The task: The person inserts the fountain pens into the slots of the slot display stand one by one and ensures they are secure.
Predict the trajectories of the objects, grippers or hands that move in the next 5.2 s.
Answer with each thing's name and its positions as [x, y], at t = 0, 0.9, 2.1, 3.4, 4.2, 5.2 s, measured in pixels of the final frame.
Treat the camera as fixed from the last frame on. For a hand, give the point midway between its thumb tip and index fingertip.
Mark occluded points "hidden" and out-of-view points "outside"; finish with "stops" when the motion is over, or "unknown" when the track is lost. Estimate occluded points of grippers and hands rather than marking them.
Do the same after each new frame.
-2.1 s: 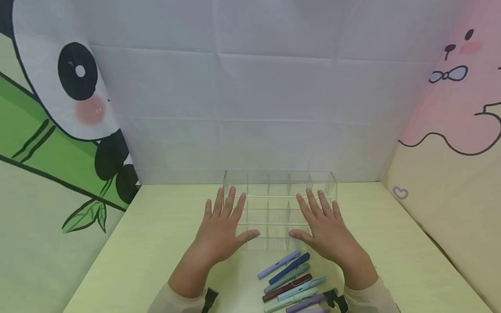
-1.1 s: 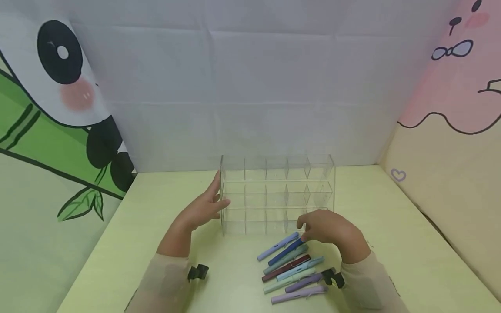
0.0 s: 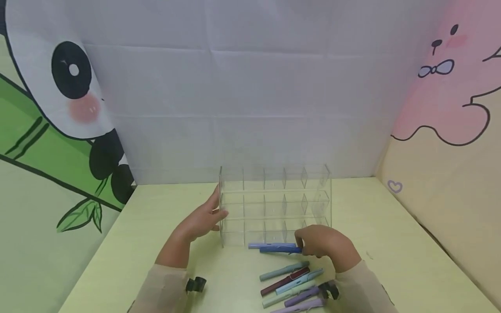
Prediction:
dark blue fountain pen: [282, 250] [283, 239] [293, 222] [306, 192] [305, 163] [273, 155]
right hand: [295, 250] [275, 231] [286, 201] [315, 178] [312, 145] [274, 136]

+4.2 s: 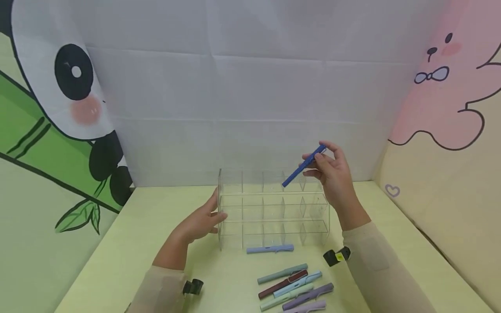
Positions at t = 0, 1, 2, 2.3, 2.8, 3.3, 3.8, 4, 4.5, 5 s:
dark blue fountain pen: [304, 165] [272, 157] [259, 176] stops
right hand: [311, 148] [273, 139] [259, 162] [259, 166] [265, 154] [313, 176] [307, 215] [292, 247] [288, 266] [292, 266]

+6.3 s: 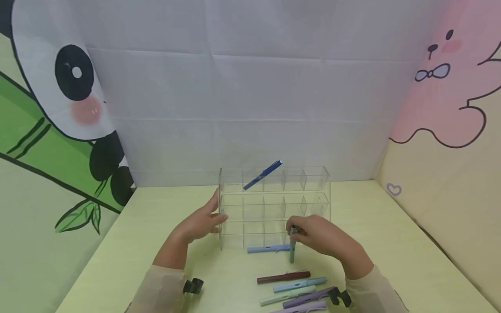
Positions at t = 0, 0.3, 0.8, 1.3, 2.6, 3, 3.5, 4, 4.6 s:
gray-green fountain pen: [293, 244] [292, 243] [293, 240] [300, 222] [303, 153] [291, 162] [283, 171] stops
right hand: [281, 236] [280, 234] [280, 226] [295, 197] [306, 135] [293, 143] [284, 156] [283, 163] [284, 156]

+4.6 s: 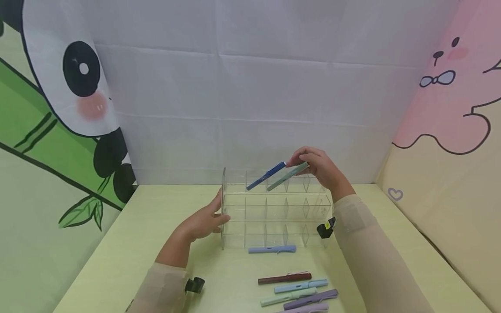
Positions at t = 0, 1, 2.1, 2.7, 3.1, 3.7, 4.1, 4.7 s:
maroon fountain pen: [285, 278] [285, 278] [285, 278] [285, 280] [285, 282] [290, 274] [303, 261] [302, 249]
right hand: [289, 157] [312, 208] [291, 266] [293, 271] [295, 275] [303, 268] [303, 250] [290, 245]

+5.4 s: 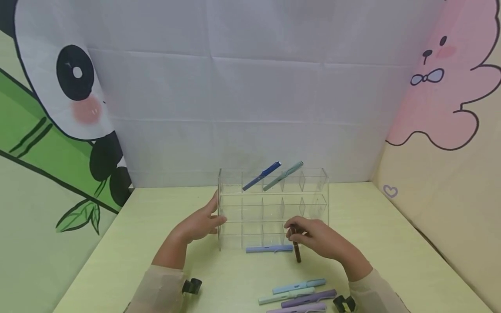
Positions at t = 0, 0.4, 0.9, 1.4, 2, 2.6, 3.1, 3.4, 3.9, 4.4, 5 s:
maroon fountain pen: [296, 243] [299, 238] [316, 219] [323, 177] [317, 157] [303, 167] [299, 174] [300, 176] [305, 176] stops
right hand: [280, 233] [288, 216] [310, 194] [315, 152] [324, 137] [304, 146] [299, 155] [298, 156] [307, 148] [300, 206] [300, 279]

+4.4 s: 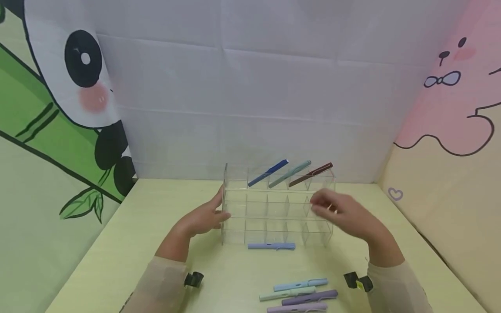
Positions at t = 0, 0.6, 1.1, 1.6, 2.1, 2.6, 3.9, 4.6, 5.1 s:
sky blue fountain pen: [301, 285] [299, 286] [295, 264] [298, 243] [294, 249] [293, 250] [294, 190] [286, 189] [275, 198]
right hand: [306, 205] [302, 278] [300, 262] [289, 237] [280, 237] [279, 237] [298, 176] [292, 179] [281, 184]

